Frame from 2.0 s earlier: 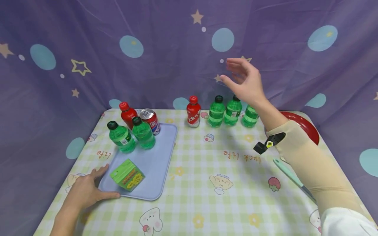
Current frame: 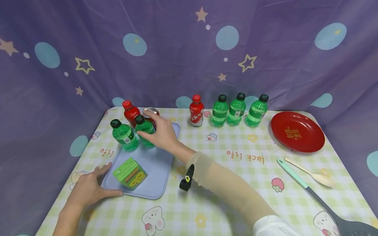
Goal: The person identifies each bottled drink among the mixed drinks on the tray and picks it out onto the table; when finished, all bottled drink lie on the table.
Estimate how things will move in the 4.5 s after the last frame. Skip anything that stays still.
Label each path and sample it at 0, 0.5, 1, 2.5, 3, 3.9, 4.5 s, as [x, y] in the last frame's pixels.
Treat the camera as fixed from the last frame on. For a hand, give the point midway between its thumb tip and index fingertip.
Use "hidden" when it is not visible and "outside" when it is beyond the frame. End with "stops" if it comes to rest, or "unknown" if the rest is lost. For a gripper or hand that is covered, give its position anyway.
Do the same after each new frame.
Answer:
green soda bottle with black cap: [146, 131] [146, 132] [147, 134] [190, 122] [196, 126] stops
right hand: [136, 122] [134, 125] [137, 129] [182, 117] [188, 120] stops

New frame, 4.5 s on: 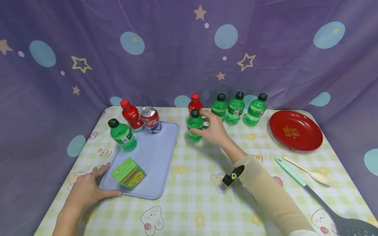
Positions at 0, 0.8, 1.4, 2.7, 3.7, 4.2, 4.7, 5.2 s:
green soda bottle with black cap: [123, 135] [123, 135] [123, 135] [123, 135] [122, 135] [122, 135] [124, 135] [140, 127]
right hand: [188, 122] [188, 113] [162, 93] [114, 122] [115, 131] [114, 132] [116, 132] [134, 125]

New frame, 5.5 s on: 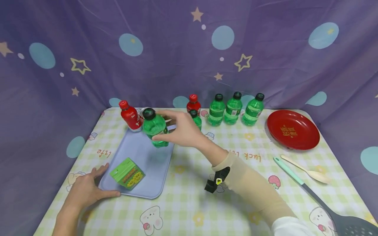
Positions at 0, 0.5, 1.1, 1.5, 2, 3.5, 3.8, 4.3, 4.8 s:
green soda bottle with black cap: [155, 128] [187, 132] [213, 130] [222, 128] [224, 125] [219, 124] stops
right hand: [149, 126] [183, 130] [209, 127] [220, 125] [222, 121] [218, 121] stops

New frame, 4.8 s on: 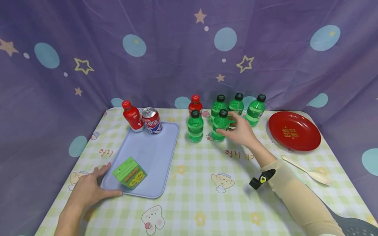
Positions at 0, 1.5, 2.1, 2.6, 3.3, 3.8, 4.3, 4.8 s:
red bottle with red cap: [132, 116] [132, 116] [132, 116] [132, 116] [126, 118] [119, 108] [139, 91] [172, 82]
right hand: [217, 120] [146, 75] [121, 95] [117, 106] [116, 114] [108, 102] [126, 81] [159, 72]

